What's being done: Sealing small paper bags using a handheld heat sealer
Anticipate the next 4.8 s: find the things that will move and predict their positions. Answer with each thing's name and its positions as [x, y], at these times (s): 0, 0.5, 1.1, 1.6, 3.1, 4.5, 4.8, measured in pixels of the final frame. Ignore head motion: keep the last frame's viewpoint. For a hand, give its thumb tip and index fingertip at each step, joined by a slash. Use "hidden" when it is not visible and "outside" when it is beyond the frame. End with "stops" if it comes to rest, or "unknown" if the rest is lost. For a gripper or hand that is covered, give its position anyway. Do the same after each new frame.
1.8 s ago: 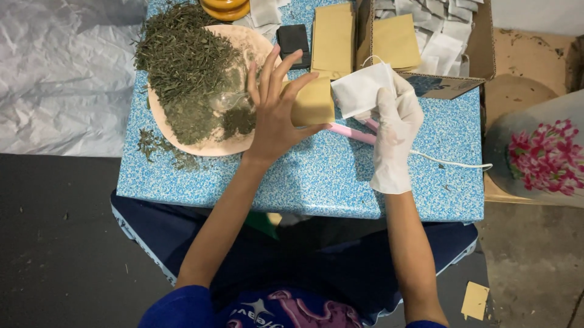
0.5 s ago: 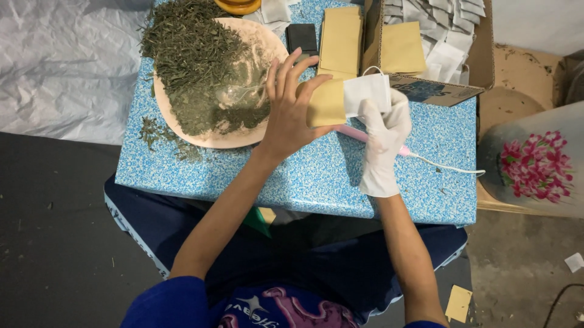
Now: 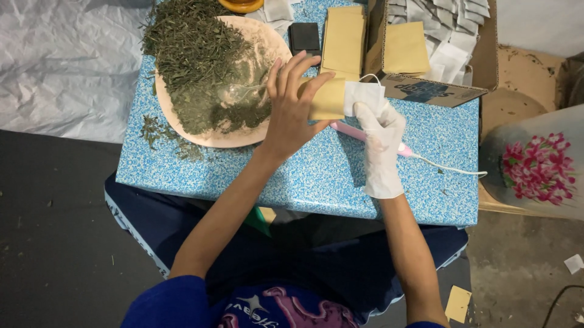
small tan paper bag: [322, 99] [322, 99] [327, 104] [326, 104] [315, 101] [330, 81] [320, 76]
white tea bag with string: [361, 98] [353, 104] [355, 111] [351, 113] [345, 115] hidden hidden
left hand: [338, 120]/[331, 74] [337, 115]/[331, 77] [342, 120]/[338, 85] [337, 119]/[339, 88] [338, 115]/[344, 88] [324, 57]/[347, 61] [314, 46]/[329, 49]
right hand: [359, 106]/[356, 96] [360, 118]/[339, 101] [377, 117]/[331, 97] [365, 120]/[337, 106] [343, 130]/[330, 108] [330, 128]/[325, 91] [321, 130]/[326, 102]

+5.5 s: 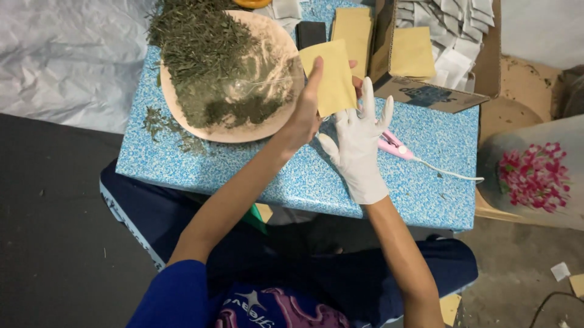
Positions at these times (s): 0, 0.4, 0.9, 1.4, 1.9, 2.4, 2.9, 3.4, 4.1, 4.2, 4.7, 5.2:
small tan paper bag: [330, 78] [337, 84] [332, 82] [323, 80] [335, 86] [329, 82] [331, 85] [330, 83] [332, 86] [331, 84] [334, 86] [341, 89]
left hand: [320, 58]/[358, 62] [327, 69]/[342, 76] [321, 65]/[348, 69] [308, 60]/[345, 69] [326, 65]/[329, 67] [318, 62]/[345, 66] [318, 63]/[354, 74] [317, 62]/[349, 71] [320, 62]/[353, 79] [316, 61]/[350, 77] [325, 63]/[342, 69] [336, 63]/[349, 70]
right hand: [316, 135]/[341, 125] [311, 132]/[335, 83] [314, 136]/[331, 88] [315, 129]/[331, 104] [319, 125]/[329, 93] [322, 126]/[332, 100] [340, 114]/[343, 123] [336, 113]/[335, 135] [364, 112]/[365, 107] [359, 111]/[357, 108] [317, 121]/[341, 97] [335, 112]/[348, 115]

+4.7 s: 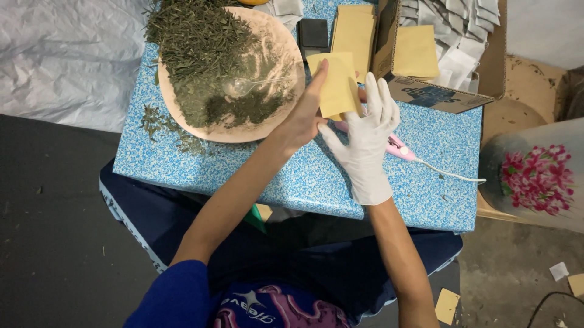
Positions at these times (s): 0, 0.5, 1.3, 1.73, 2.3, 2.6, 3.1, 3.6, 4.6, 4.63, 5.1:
small tan paper bag: [335, 86] [342, 89] [357, 108] [361, 110] [353, 108] [348, 107] [347, 99] [336, 98] [343, 100] [342, 97] [342, 110]
pink handheld heat sealer: [392, 146] [392, 146] [392, 146] [392, 146] [392, 146] [392, 146] [392, 146] [370, 128] [371, 101] [371, 100] [374, 105]
left hand: [327, 62]/[344, 68] [338, 62]/[350, 69] [368, 115]/[370, 106] [370, 99]/[363, 99] [367, 104]/[354, 99] [354, 115]/[346, 105] [355, 94]/[341, 101] [323, 84]/[326, 73] [328, 94]/[335, 98] [331, 96]/[337, 98] [339, 99]/[344, 98]
right hand: [317, 122]/[342, 97] [336, 112]/[350, 116] [371, 115]/[370, 109] [384, 117]/[416, 87] [355, 109]/[359, 111] [352, 112]/[353, 114] [366, 103]/[370, 92] [347, 138]/[373, 108] [336, 113]/[366, 83] [336, 115]/[365, 85] [344, 114]/[368, 94]

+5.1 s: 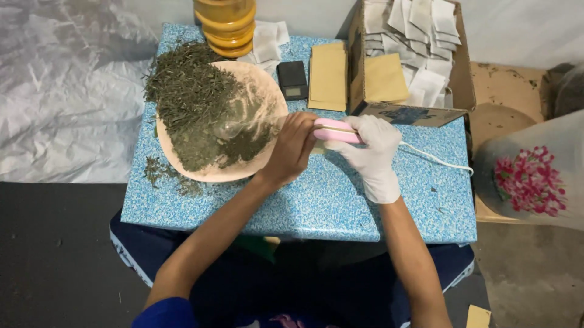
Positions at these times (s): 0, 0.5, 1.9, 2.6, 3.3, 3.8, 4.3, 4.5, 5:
small tan paper bag: [321, 142] [322, 142] [317, 142] [317, 146] [317, 141] [317, 138] [314, 136] [313, 134] [306, 127]
pink handheld heat sealer: [352, 133] [357, 134] [352, 132] [354, 134] [359, 135] [363, 132] [366, 130] [368, 131] [380, 127]
left hand: [317, 133]/[322, 130] [322, 142]/[319, 130] [317, 129]/[312, 132] [323, 134]/[315, 135] [315, 130]/[308, 137] [313, 128]/[305, 133] [307, 124]/[301, 132] [305, 121]/[299, 128] [287, 112]/[285, 121]
right hand: [321, 147]/[342, 126] [320, 140]/[342, 126] [318, 138]/[343, 126] [324, 141]/[346, 128] [328, 141]/[350, 128] [333, 137]/[354, 126] [336, 133]/[357, 125] [338, 133]/[360, 124] [354, 116]/[363, 121]

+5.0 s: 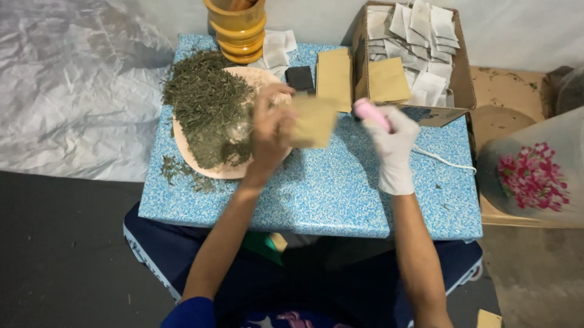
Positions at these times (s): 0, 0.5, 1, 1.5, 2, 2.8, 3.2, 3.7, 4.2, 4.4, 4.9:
small tan paper bag: [309, 122] [318, 133] [328, 144] [327, 143] [311, 153] [311, 154] [314, 152] [318, 151] [332, 149] stops
pink handheld heat sealer: [380, 118] [370, 123] [358, 134] [357, 135] [346, 144] [345, 146] [344, 146] [357, 141] [360, 140] stops
left hand: [292, 108]/[290, 117] [302, 121]/[303, 124] [327, 134]/[328, 136] [328, 134]/[328, 137] [339, 158]/[321, 146] [340, 155]/[322, 150] [341, 156]/[322, 150] [339, 150]/[330, 144] [339, 145]/[334, 146] stops
right hand: [355, 111]/[364, 117] [343, 126]/[359, 105] [328, 151]/[351, 132] [329, 148]/[351, 134] [319, 151]/[344, 143] [321, 153]/[342, 144] [354, 139]/[353, 142] [368, 131]/[363, 140] [376, 128]/[368, 140] [378, 129]/[368, 139] [383, 129]/[369, 138]

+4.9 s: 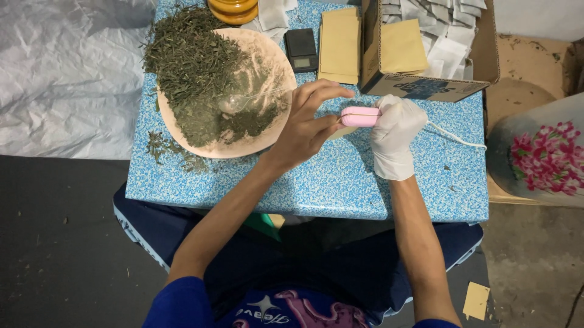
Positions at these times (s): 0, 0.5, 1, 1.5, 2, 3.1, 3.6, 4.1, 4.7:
small tan paper bag: [340, 129] [339, 128] [302, 97] [304, 105] [310, 111] [315, 113] [311, 111] [323, 116] [328, 121]
pink handheld heat sealer: [371, 117] [374, 115] [419, 101] [412, 105] [394, 109] [389, 103] [387, 101] [379, 107] [368, 111]
left hand: [349, 123]/[341, 125] [347, 121]/[344, 120] [293, 90]/[291, 82] [294, 91]/[295, 99] [303, 95]/[297, 107] [307, 97]/[299, 109] [305, 94]/[295, 107] [317, 103]/[310, 116] [331, 114]/[329, 113]
right hand: [398, 108]/[380, 117] [394, 108]/[383, 112] [404, 86]/[428, 103] [420, 87]/[412, 109] [408, 101]/[395, 105] [406, 98]/[397, 103] [403, 95]/[397, 101] [393, 103]/[380, 105] [384, 107]/[371, 112]

